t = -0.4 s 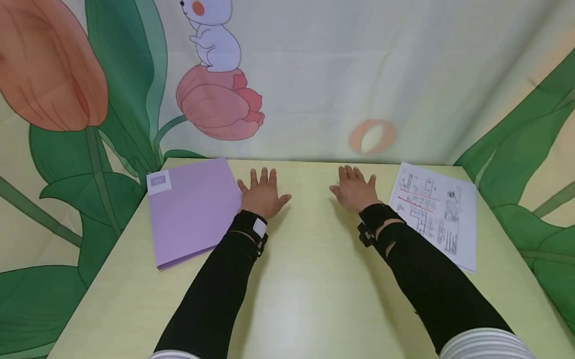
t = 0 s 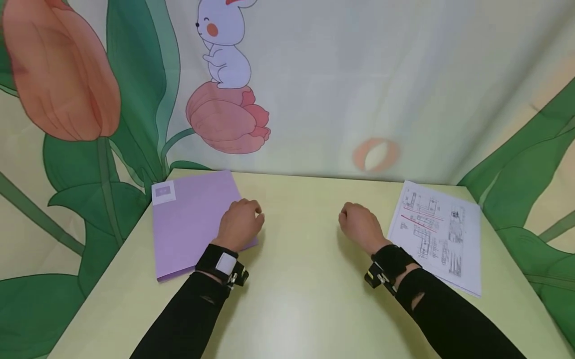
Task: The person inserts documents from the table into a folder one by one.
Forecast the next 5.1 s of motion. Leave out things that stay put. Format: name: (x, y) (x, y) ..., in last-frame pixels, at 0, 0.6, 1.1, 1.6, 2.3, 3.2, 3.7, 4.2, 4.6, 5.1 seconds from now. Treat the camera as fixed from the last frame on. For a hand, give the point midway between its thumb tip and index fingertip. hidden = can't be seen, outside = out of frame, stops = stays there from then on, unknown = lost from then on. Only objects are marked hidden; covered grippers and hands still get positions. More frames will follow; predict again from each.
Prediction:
purple folder: (199, 221) (200, 218) (208, 221) (243, 229) (282, 237) (308, 241) (312, 240) (314, 235) (309, 230) (290, 234)
left hand: (262, 213) (229, 228) (238, 232) (268, 245) (304, 262) (307, 269) (286, 271) (298, 276) (308, 255) (243, 222)
right hand: (340, 215) (338, 244) (340, 243) (342, 242) (349, 241) (360, 241) (358, 244) (358, 225) (342, 225) (331, 270)

